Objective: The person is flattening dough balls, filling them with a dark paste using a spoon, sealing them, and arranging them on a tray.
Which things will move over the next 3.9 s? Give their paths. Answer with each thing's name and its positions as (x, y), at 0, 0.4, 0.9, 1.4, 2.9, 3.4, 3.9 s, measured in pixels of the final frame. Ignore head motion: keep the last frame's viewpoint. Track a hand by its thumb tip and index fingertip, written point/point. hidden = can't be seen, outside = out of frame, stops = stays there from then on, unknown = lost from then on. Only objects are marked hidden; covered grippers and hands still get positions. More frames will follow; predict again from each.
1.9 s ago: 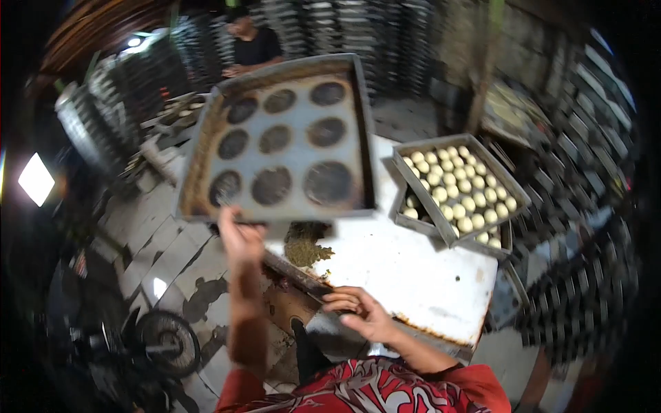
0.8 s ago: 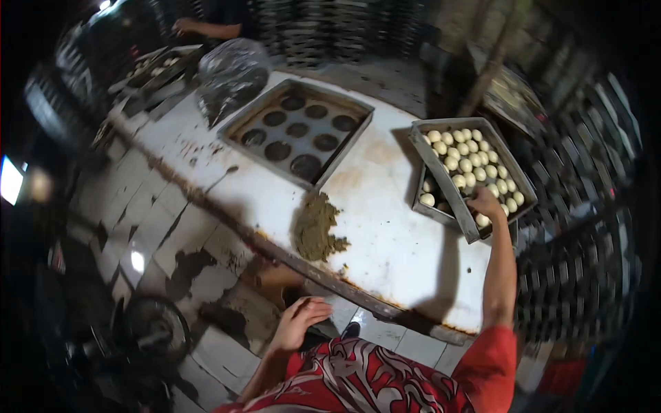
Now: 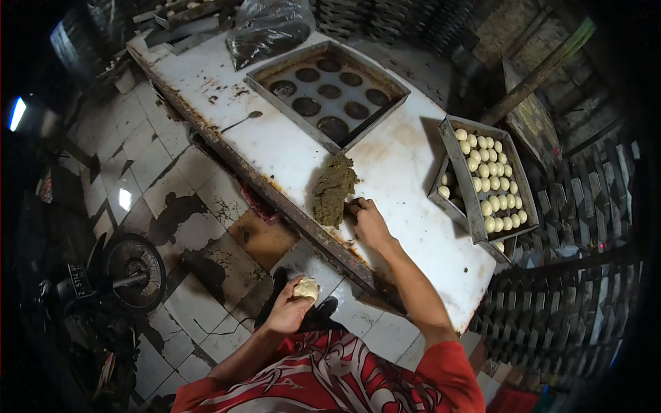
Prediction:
pale dough ball: (306, 290) (358, 264) (387, 288) (391, 256) (337, 126) stops
pale dough ball: (485, 208) (485, 208) (485, 208) (485, 208) (485, 208) (489, 209) (293, 290)
left hand: (311, 300)/(310, 279) (349, 259)/(362, 251) (405, 288)/(408, 265) (401, 261)/(417, 238) (279, 249)/(277, 228) (411, 271)/(418, 256) (281, 297)/(291, 276)
right hand: (354, 221)/(352, 209) (405, 243)/(404, 239) (432, 285)/(434, 274) (429, 260)/(426, 251) (419, 143)/(423, 133) (479, 225)/(489, 219) (326, 233)/(314, 233)

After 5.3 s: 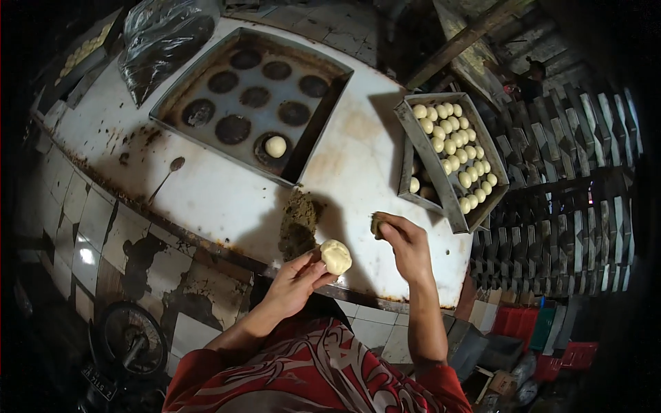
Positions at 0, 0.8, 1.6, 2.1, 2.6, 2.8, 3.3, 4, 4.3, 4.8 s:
pale dough ball: (336, 257) (421, 277) (406, 272) (397, 269) (286, 165) (238, 122) stops
pale dough ball: (464, 204) (464, 204) (464, 204) hidden hidden hidden hidden (451, 262) (372, 274) (319, 295)
left hand: (322, 265)/(332, 248) (413, 277)/(413, 260) (331, 308)/(339, 292) (231, 257)/(245, 253) (166, 293)/(174, 292) (151, 295)/(163, 294) (277, 292)/(273, 280) (224, 362)/(267, 323) (118, 328)/(176, 349) (123, 376)/(175, 396)
right hand: (378, 231)/(375, 219) (421, 294)/(423, 287) (421, 239)/(421, 241) (394, 262)/(396, 261) (234, 132)/(243, 118) (271, 134)/(281, 119) (460, 208)/(458, 195) (452, 265)/(459, 258) (375, 276)/(385, 267) (332, 289)/(332, 273)

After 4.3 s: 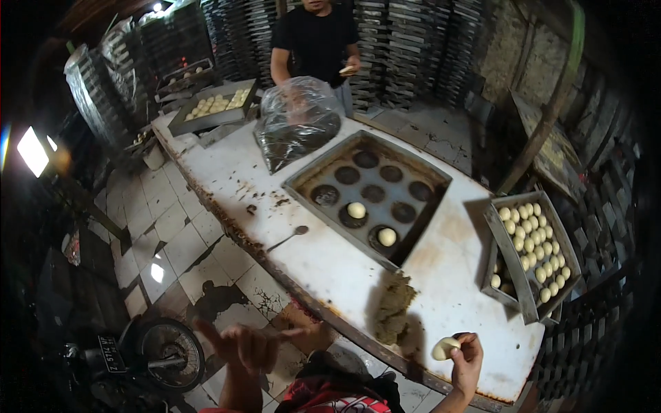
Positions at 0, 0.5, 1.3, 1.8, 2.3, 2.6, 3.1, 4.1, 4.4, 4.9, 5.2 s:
pale dough ball: (446, 348) (399, 352) (495, 369) (415, 365) (378, 369) (413, 361) (472, 375) hidden hidden (333, 181) (330, 184)
left hand: (206, 320)/(255, 358) (173, 358)/(220, 397) outside (406, 376)/(415, 357) (361, 376)/(384, 360) (404, 367)/(414, 351) (474, 371)/(475, 346) (411, 392)/(418, 374) (377, 359)/(392, 352) (281, 299)/(289, 293) (270, 319)/(276, 315)
right hand: (448, 350)/(458, 343) (414, 346)/(415, 336) (496, 370)/(504, 364) (439, 310)/(432, 304) (417, 300)/(419, 295) (446, 333)/(442, 324) (494, 374)/(495, 368) (485, 342)/(488, 340) (474, 350)/(477, 348) (327, 192)/(332, 184) (324, 191)/(336, 173)

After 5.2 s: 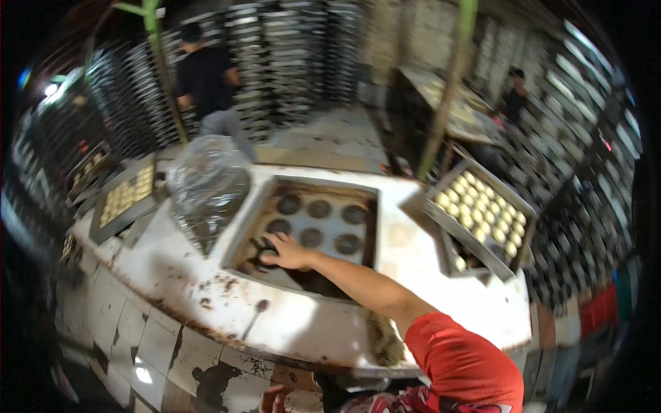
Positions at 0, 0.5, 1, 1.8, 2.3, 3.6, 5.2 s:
pale dough ball: hidden (454, 213) (426, 347) outside (381, 383) hidden (343, 242)
left hand: (283, 396)/(285, 390) outside/(358, 409) outside/(422, 401) outside (414, 395)/(391, 380) (479, 333)/(475, 308) (338, 401)/(343, 394)
right hand: (265, 261)/(268, 236) (471, 225)/(466, 220) (464, 364)/(470, 353) (392, 320)/(386, 310) (385, 324)/(386, 320) (475, 319)/(469, 316) (373, 249)/(373, 232)

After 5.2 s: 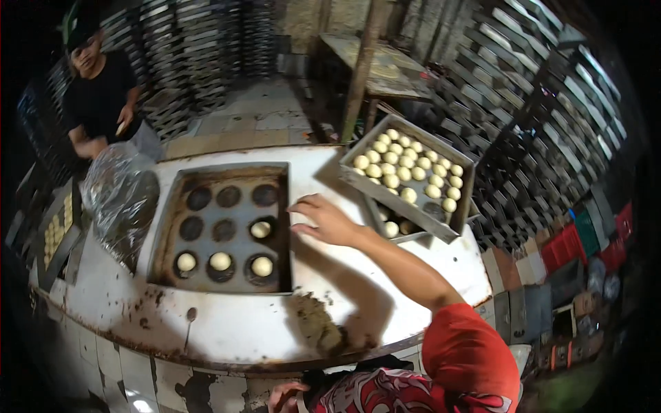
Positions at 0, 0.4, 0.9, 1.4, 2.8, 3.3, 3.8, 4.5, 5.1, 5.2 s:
pale dough ball: (433, 192) (411, 281) (370, 379) outside (381, 321) (410, 304) (413, 295) (317, 260) (236, 224) (235, 223)
left hand: (294, 398)/(298, 389) (429, 346)/(434, 337) (394, 395)/(388, 385) outside (388, 321)/(388, 304) (422, 313)/(414, 293) (421, 307)/(417, 281) (293, 368)/(293, 353) (224, 399)/(225, 390) (230, 396)/(231, 384)
right hand: (300, 228)/(297, 209) (442, 198)/(440, 190) (420, 391)/(413, 390) (349, 331)/(345, 313) (409, 318)/(408, 306) (429, 321)/(431, 308) (420, 285)/(419, 283) (424, 298)/(426, 290) (231, 231)/(234, 220) (243, 231)/(241, 218)

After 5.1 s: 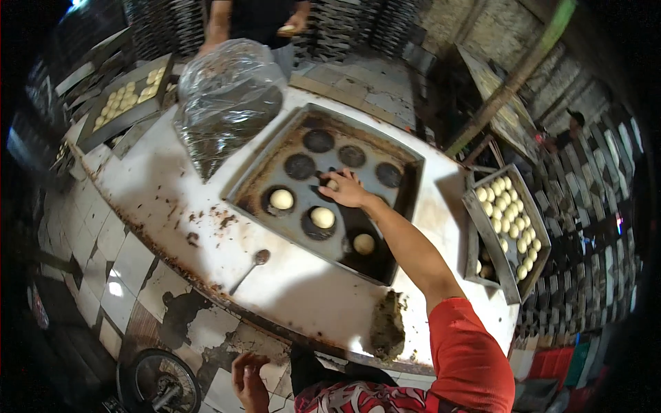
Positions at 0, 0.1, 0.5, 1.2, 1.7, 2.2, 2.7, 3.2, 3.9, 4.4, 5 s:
pale dough ball: hidden hidden hidden (355, 412) (365, 408) (366, 369) (400, 319) (437, 326) (446, 330) (452, 333) (303, 167)
left hand: (248, 365)/(251, 353) (262, 367)/(265, 352) (375, 382)/(377, 374) outside outside (395, 393)/(389, 379) (430, 329)/(430, 312) (458, 333)/(461, 321) (418, 386)/(417, 371) (310, 348)/(316, 341) (218, 340)/(222, 327)
right hand: (326, 190)/(330, 179) (348, 198)/(348, 184) (508, 259)/(505, 249) outside (379, 342)/(395, 314) (395, 335)/(394, 330) (437, 362)/(445, 342) (457, 354)/(459, 345) (456, 305)/(457, 303) (454, 337)/(447, 327) (304, 166)/(310, 149)

